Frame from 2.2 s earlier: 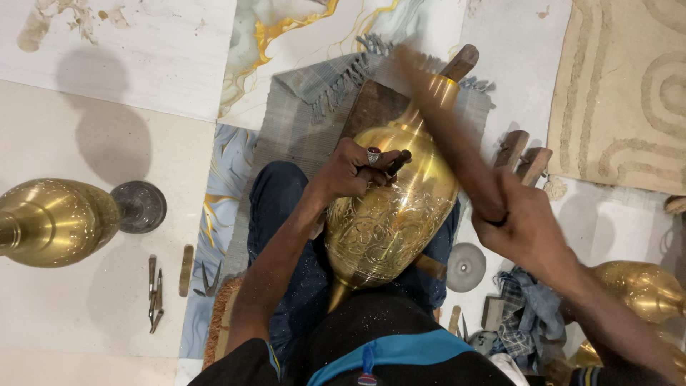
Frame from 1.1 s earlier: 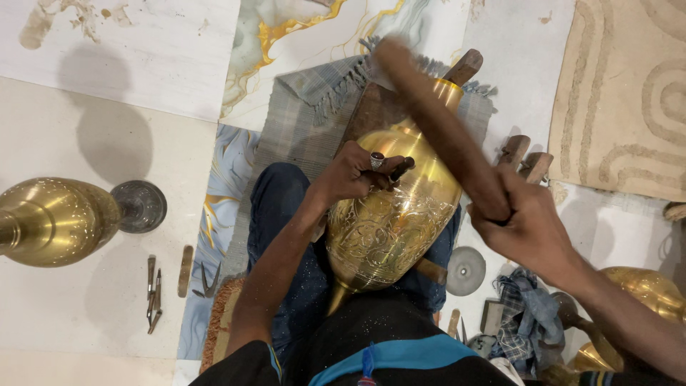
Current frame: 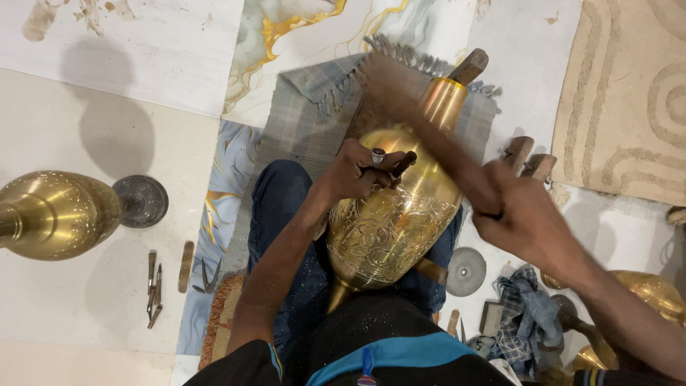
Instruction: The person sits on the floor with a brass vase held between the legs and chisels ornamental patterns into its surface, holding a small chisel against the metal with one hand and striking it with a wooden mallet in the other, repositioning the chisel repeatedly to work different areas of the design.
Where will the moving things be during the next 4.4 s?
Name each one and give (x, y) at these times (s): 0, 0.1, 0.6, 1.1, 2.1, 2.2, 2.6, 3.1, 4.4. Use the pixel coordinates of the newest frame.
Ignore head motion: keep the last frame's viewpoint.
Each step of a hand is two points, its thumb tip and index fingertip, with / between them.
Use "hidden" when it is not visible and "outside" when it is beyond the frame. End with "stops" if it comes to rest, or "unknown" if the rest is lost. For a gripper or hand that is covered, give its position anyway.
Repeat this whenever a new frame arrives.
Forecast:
wooden stick mallet: (434, 137) (422, 149) (427, 136) (420, 144) (459, 200) (460, 196) (456, 186) (451, 176) (495, 169)
small dark chisel: (402, 165) (397, 171) (401, 164) (384, 158) (424, 179) (427, 184) (423, 185) (419, 183) (427, 180)
left hand: (394, 167)/(419, 150) (399, 173)/(414, 173) (395, 168)/(416, 157) (380, 157)/(406, 156) (417, 184)/(425, 181) (407, 189)/(438, 170) (399, 189)/(414, 184) (399, 190)/(406, 183) (406, 183)/(437, 168)
right hand: (477, 219)/(489, 204) (482, 219)/(487, 196) (479, 213)/(485, 188) (475, 218)/(479, 201) (442, 263)/(457, 247) (447, 261)/(463, 241) (482, 256)/(490, 232) (472, 246)/(484, 231) (492, 237)/(501, 212)

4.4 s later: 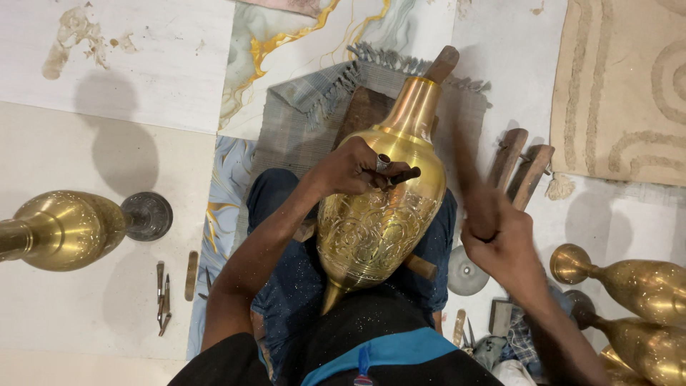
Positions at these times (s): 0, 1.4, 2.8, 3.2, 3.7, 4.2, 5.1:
wooden stick mallet: (467, 161) (460, 167) (445, 105) (463, 87) (471, 84) (456, 100) (458, 154)
small dark chisel: (403, 177) (406, 161) (408, 161) (409, 161) (409, 162) (412, 162) (405, 167)
right hand: (470, 228)/(476, 203) (452, 228)/(466, 217) (487, 187)/(495, 170) (491, 176)/(497, 162) (484, 175)/(500, 171) (490, 181)/(499, 169) (445, 223)/(455, 211)

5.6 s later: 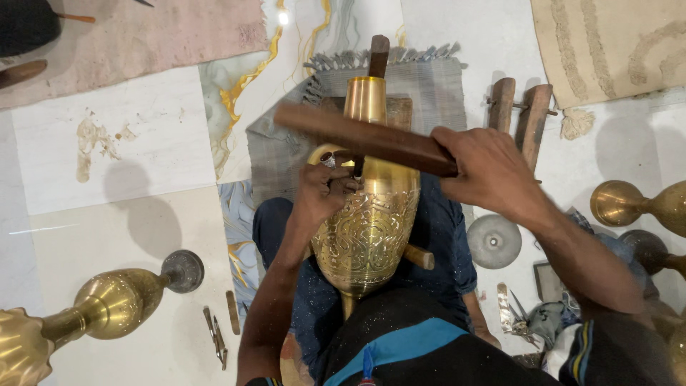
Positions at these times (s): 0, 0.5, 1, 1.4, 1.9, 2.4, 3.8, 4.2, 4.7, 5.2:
wooden stick mallet: (368, 139) (362, 120) (364, 140) (379, 109) (362, 132) (365, 126) (396, 90) (357, 138) (346, 128) (392, 67)
left hand: (343, 173)/(359, 169) (339, 180)/(357, 157) (340, 184)/(358, 172) (343, 174)/(360, 157) (344, 171)/(359, 165) (344, 172)/(362, 163) (336, 171)/(352, 157) (334, 172)/(351, 164) (335, 172)/(353, 171) (338, 171)/(351, 154)
right hand: (451, 177)/(443, 160) (432, 181)/(428, 159) (444, 187)/(436, 172) (420, 186)/(424, 152) (438, 184)/(431, 166) (443, 177)/(435, 156) (426, 181)/(434, 158) (437, 184)/(426, 170) (428, 182)/(424, 165) (407, 160)/(411, 139)

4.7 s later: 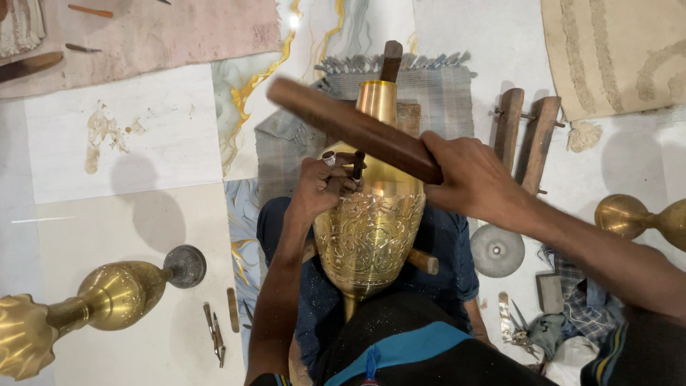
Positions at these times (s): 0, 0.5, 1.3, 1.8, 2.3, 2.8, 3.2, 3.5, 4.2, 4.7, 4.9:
wooden stick mallet: (357, 130) (406, 71) (357, 136) (368, 124) (347, 96) (369, 75) (347, 104) (360, 135) (394, 131) (355, 71) (339, 81)
small dark chisel: (358, 167) (358, 162) (360, 167) (349, 162) (351, 162) (352, 159) (355, 161) (353, 162) (344, 155) (349, 154) (351, 153)
left hand: (343, 173)/(360, 173) (345, 172)/(359, 156) (348, 169)/(362, 164) (337, 171)/(352, 165) (341, 172)/(357, 162) (343, 169)/(355, 150) (342, 172)/(354, 154) (346, 168)/(358, 166) (342, 172)/(349, 152) (339, 173)/(350, 148) (344, 172)/(354, 168)
right hand: (436, 186)/(432, 169) (416, 163)/(421, 143) (430, 184)/(426, 167) (415, 189)/(418, 164) (417, 170)/(419, 157) (411, 164)/(414, 143) (413, 171)/(416, 156) (438, 184)/(435, 164) (438, 194)/(437, 151) (387, 144)/(388, 114) (401, 151)/(404, 131)

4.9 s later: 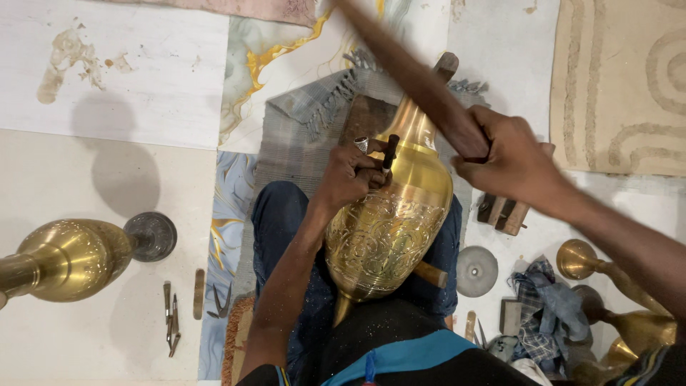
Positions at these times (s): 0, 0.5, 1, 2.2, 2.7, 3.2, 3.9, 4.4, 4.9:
wooden stick mallet: (413, 77) (421, 102) (415, 112) (431, 136) (455, 107) (435, 121) (423, 140) (430, 119) (419, 136)
small dark chisel: (390, 153) (393, 154) (395, 157) (401, 163) (398, 161) (398, 162) (395, 164) (393, 162) (389, 162)
left hand: (378, 171)/(391, 169) (380, 173)/(392, 169) (376, 170)/(394, 167) (382, 167)/(397, 169) (381, 168)/(401, 159) (382, 166)/(406, 148) (379, 166)/(396, 165) (372, 168)/(399, 150) (372, 168)/(398, 148)
right hand: (459, 163)/(463, 144) (471, 179)/(474, 170) (470, 189)/(469, 163) (482, 211)/(474, 181) (467, 203)/(468, 173) (479, 198)/(476, 174) (478, 212)/(475, 180) (467, 202)/(470, 170) (480, 198)/(472, 177)

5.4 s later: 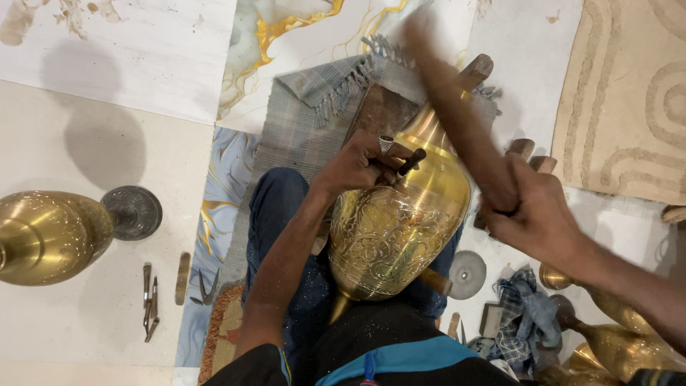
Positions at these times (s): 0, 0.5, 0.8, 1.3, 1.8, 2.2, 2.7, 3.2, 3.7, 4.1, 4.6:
wooden stick mallet: (463, 118) (428, 142) (427, 135) (520, 146) (465, 252) (468, 255) (464, 254) (456, 249) stops
small dark chisel: (409, 163) (405, 168) (405, 164) (308, 137) (258, 198) (258, 231) (360, 156) (361, 154) (362, 152) (355, 145) hidden
left hand: (389, 168)/(423, 151) (388, 167)/(419, 155) (386, 167)/(412, 158) (325, 139)/(317, 114) (272, 196)/(256, 189) (272, 227)/(269, 219) (363, 141)/(383, 149) (393, 149)/(414, 165) (374, 132)/(398, 150) (365, 127)/(385, 150) (377, 145)/(402, 144)
right hand: (488, 204)/(498, 179) (486, 209)/(487, 190) (480, 204)/(483, 188) (473, 202)/(491, 192) (434, 269)/(431, 271) (438, 270)/(438, 279) (436, 278)/(433, 286) (436, 273)/(432, 280) stops

